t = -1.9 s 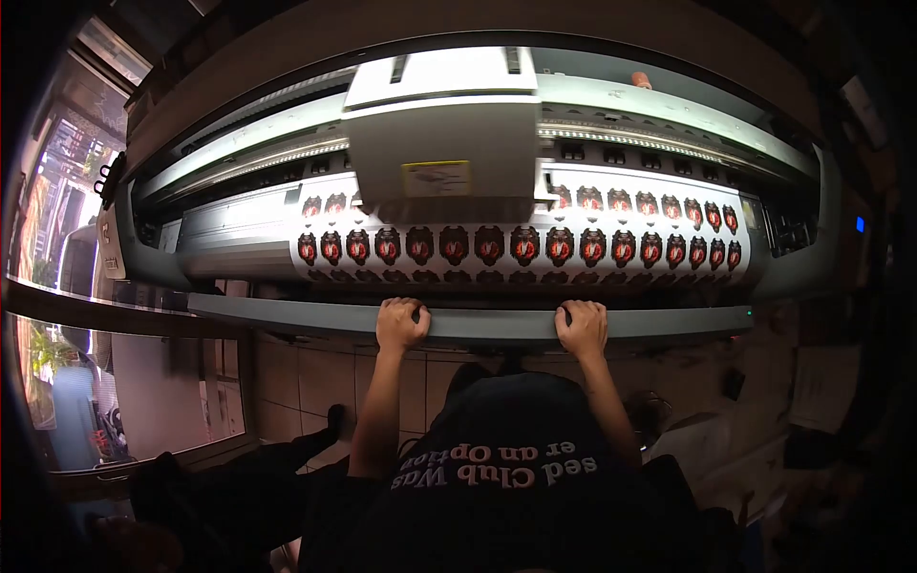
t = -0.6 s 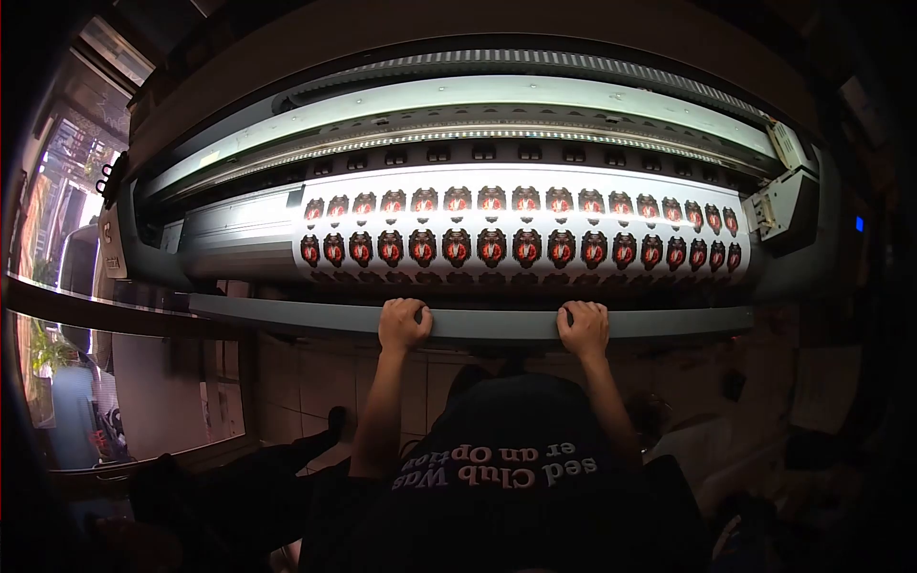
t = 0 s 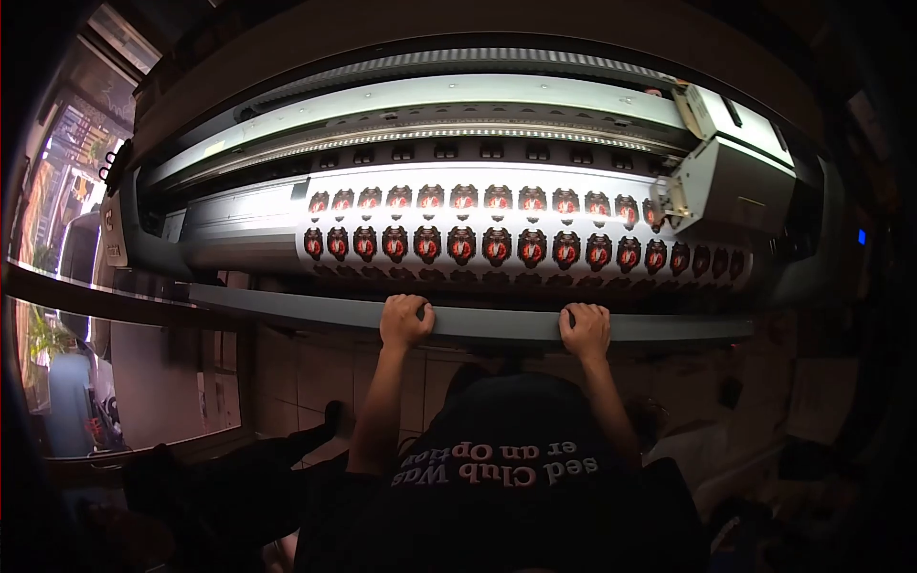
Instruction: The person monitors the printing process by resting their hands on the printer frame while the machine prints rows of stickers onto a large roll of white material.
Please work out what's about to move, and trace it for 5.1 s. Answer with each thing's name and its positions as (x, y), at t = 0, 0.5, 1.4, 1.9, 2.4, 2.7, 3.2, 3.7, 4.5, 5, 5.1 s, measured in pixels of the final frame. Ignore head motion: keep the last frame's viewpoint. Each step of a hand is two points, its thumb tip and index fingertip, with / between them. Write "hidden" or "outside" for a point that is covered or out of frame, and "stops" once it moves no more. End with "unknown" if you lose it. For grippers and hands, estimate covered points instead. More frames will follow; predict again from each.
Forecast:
left hand: (427, 305)/(425, 305) (427, 306)/(424, 305) (436, 312)/(431, 289) (451, 304)/(434, 311) (451, 301)/(429, 311) (450, 302)/(429, 313) (450, 301)/(436, 304) (459, 305)/(450, 301) (499, 299)/(478, 308) stops
right hand: (564, 311)/(568, 311) (566, 312)/(568, 311) (550, 315)/(554, 309) (475, 314)/(485, 310) (475, 306)/(493, 311) (475, 307)/(490, 313) (474, 307)/(489, 312) (517, 326)/(531, 311) (612, 316)/(622, 316) (609, 310)/(620, 317) (610, 309)/(620, 317)

